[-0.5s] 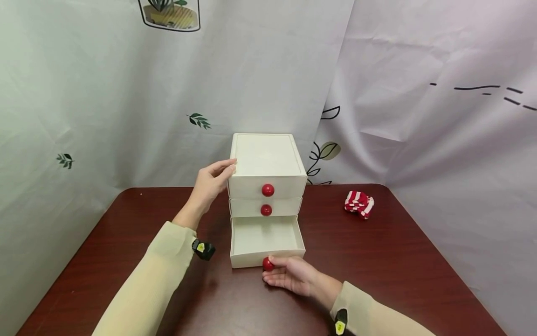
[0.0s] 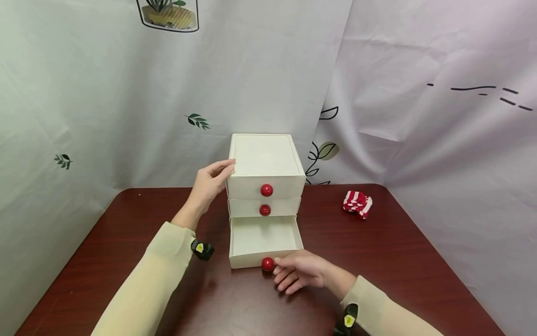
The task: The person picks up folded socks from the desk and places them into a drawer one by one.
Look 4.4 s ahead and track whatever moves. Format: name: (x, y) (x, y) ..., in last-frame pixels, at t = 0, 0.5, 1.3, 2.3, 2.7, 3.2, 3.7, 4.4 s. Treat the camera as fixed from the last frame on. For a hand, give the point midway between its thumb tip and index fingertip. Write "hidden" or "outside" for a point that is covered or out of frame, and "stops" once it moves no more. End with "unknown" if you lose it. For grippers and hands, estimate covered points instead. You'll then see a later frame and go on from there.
folded red and white striped socks: (357, 203) (357, 203) (357, 203) (351, 202) (347, 204) (344, 196) (333, 197) (297, 231)
right hand: (271, 273) (310, 239) (370, 196) (355, 202) (353, 206) (351, 196) (337, 196) (301, 228)

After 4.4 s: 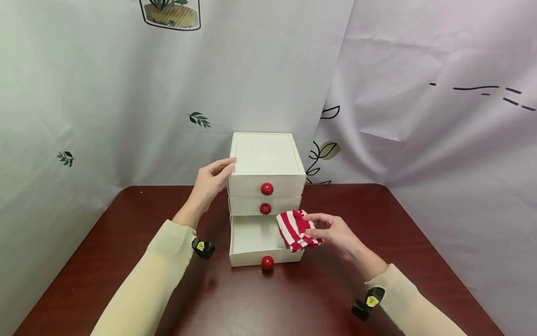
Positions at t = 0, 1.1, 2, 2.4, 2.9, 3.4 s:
folded red and white striped socks: (297, 230) (265, 233) (265, 234) (265, 234) (264, 231) hidden
right hand: (301, 227) (265, 231) (264, 265) (263, 275) (258, 267) unknown

